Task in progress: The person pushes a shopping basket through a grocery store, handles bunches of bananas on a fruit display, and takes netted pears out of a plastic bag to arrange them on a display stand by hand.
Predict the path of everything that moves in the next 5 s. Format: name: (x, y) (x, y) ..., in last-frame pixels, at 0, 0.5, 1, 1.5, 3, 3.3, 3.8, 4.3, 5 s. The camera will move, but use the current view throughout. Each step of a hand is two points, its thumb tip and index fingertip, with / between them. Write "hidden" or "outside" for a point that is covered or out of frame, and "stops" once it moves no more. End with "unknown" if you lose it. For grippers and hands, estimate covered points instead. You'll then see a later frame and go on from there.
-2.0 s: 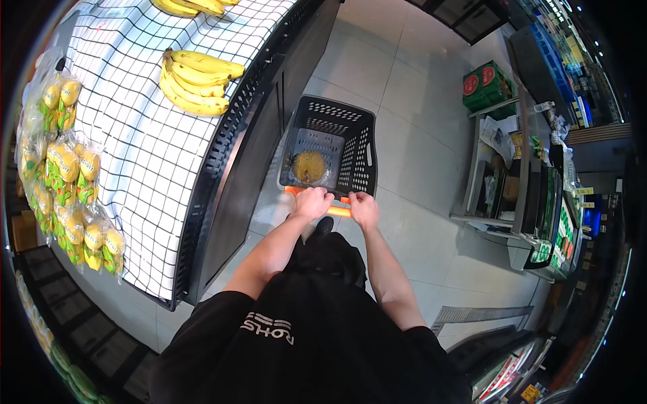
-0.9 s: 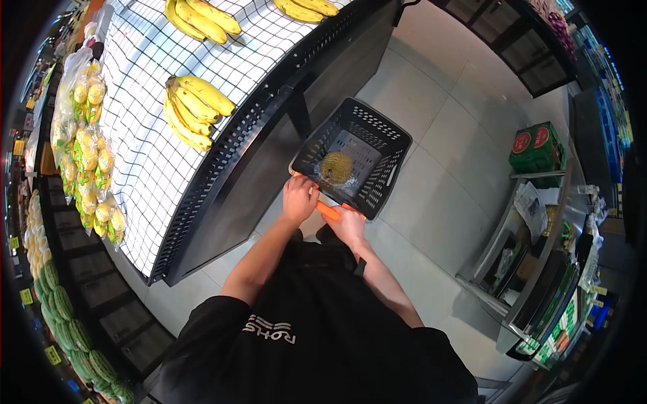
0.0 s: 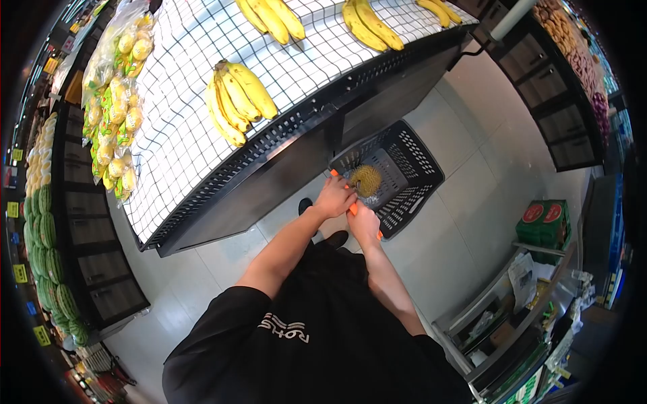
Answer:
black shopping basket with orange handle: (389, 180) (394, 163) (390, 157) (401, 140) stops
wide bunch of yellow bananas: (239, 100) (239, 100) (239, 100) (237, 101) (232, 102) (234, 103) (230, 99) (232, 95) (222, 95)
left hand: (354, 196)/(351, 193) (358, 186)/(361, 184) (207, 118)/(203, 111) (226, 115)/(209, 108) (224, 113)/(209, 107) unknown
right hand: (348, 210)/(354, 205) (364, 193)/(371, 192) (368, 184)/(377, 183) (276, 88)/(281, 82) (244, 94)/(249, 80) (243, 92)/(248, 80) (240, 87)/(247, 75) (249, 82)/(257, 70) outside

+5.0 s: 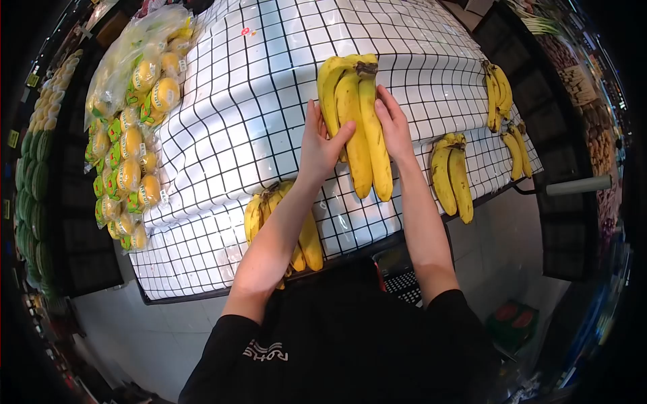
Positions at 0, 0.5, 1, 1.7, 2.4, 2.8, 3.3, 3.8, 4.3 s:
long greenish-yellow banana bunch: (356, 121) (335, 130) (322, 195) (340, 246) (346, 244) (295, 257) (211, 269) (210, 261) (206, 257)
left hand: (350, 122)/(316, 100) (324, 124)/(324, 112) (291, 179)/(315, 165) (292, 254)/(284, 208) unknown
right hand: (376, 101)/(379, 87) (339, 126)/(366, 86) (321, 208)/(366, 134) (378, 255)/(361, 209) (379, 242)/(343, 220) (302, 268)/(300, 221) (193, 269)/(205, 240) (194, 258)/(205, 233) (189, 258)/(212, 232)

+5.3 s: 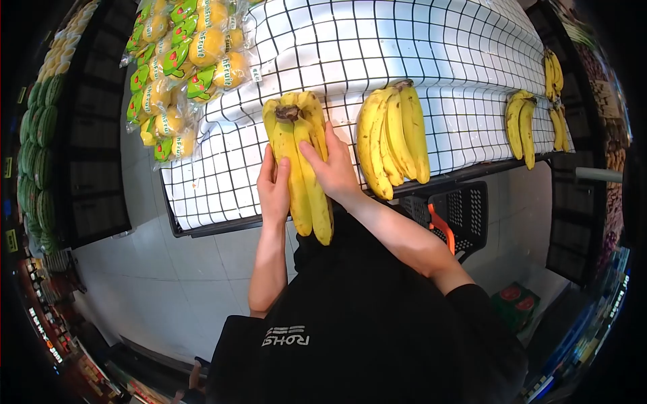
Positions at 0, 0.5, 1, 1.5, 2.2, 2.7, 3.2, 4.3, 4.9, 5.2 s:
wide bunch of yellow bananas: (392, 137) (392, 137) (392, 137) (393, 135) (400, 130) (437, 120) (453, 62) (441, 41) (446, 43) (446, 43)
left hand: (283, 158)/(275, 142) (285, 159)/(273, 144) (328, 165)/(309, 134) (380, 142)/(349, 126) (385, 139)/(372, 124) unknown
right hand: (301, 147)/(327, 124) (309, 155)/(333, 126) (401, 132)/(401, 119) (414, 131)/(417, 119) (429, 132)/(425, 103) (468, 114)/(455, 97) (481, 62)/(469, 46) (461, 43)/(465, 32) (483, 91)/(480, 77) (489, 140)/(487, 125)

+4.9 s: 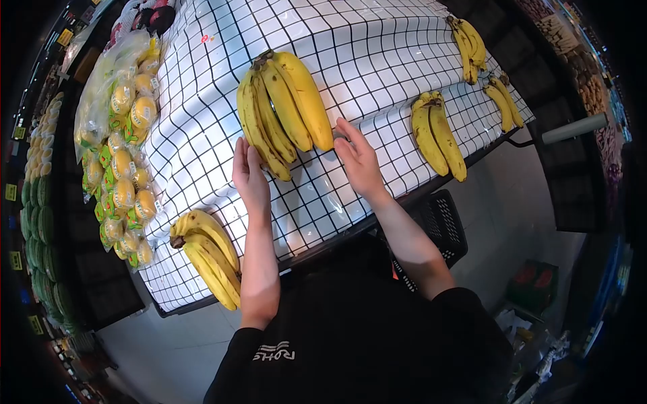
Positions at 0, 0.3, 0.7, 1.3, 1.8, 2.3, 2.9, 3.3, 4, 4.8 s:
black shopping basket with orange handle: (433, 234) (433, 234) (433, 234) (424, 242) (437, 241) (452, 234) (470, 221) (483, 210) (480, 203) (487, 194)
left hand: (254, 148)/(248, 137) (257, 164)/(250, 153) (250, 183)/(245, 169) (360, 264)/(362, 252) (416, 292)/(424, 272) (438, 275)/(447, 259) (398, 253)/(391, 245) (411, 229)/(406, 222) (437, 173)/(437, 166) (427, 148)/(407, 134)
right hand: (335, 142)/(337, 122) (362, 192)/(360, 174) (389, 256)/(394, 246) (398, 293)/(403, 293) (416, 286)/(422, 280) (441, 269)/(444, 266) (466, 249)/(469, 247) (481, 239)/(483, 239) (489, 217)/(492, 212) (439, 133)/(446, 109)

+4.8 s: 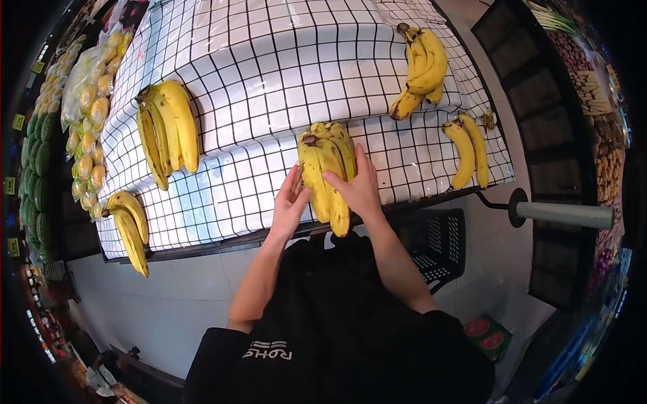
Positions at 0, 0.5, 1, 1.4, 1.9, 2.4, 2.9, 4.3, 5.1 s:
small spotted banana bunch: (328, 172) (321, 173) (322, 187) (306, 203) (296, 201) (263, 203) (243, 201) stops
left hand: (309, 188)/(297, 166) (299, 185)/(295, 167) (292, 221)/(276, 186) (286, 253)/(272, 221) (280, 251)/(262, 216) (247, 221)/(240, 202) (223, 211)/(224, 198) (228, 208)/(227, 197) (221, 210)/(221, 197)
right hand: (325, 174)/(361, 145) (317, 178)/(349, 141) (334, 172)/(305, 164) (318, 187)/(280, 189) (311, 183)/(276, 184) (265, 196)/(272, 178) (241, 198)/(263, 167) (258, 213)/(279, 176) (263, 233)/(268, 193)

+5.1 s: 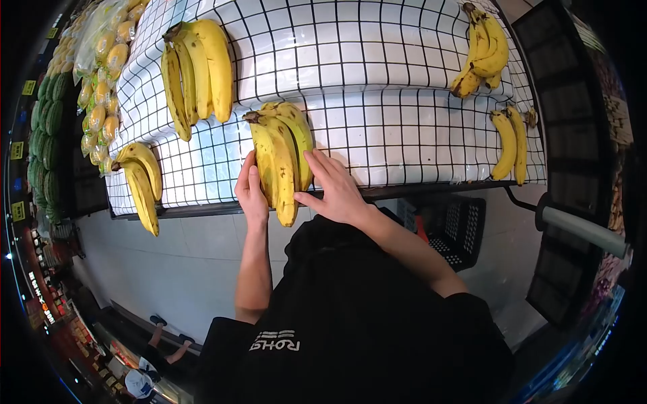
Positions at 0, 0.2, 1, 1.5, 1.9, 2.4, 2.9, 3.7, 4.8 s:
black shopping basket with orange handle: (447, 230) (447, 230) (447, 230) (447, 230) (447, 230) (460, 261) (476, 269) (495, 259) (520, 240)
left hand: (250, 167)/(251, 152) (251, 167)/(252, 151) (255, 171)/(257, 156) (257, 174)/(258, 157) (257, 174)/(258, 159) (291, 233)/(276, 219) (386, 274)/(383, 258) (404, 254)/(401, 239) (443, 100)/(441, 86)
right hand: (299, 197)/(310, 153) (298, 197)/(310, 153) (309, 178)/(323, 152) (309, 175)/(321, 156) (389, 237)/(400, 227) (420, 277)/(428, 274) (435, 274)/(440, 270) (463, 270)/(465, 269) (519, 125)/(517, 113)

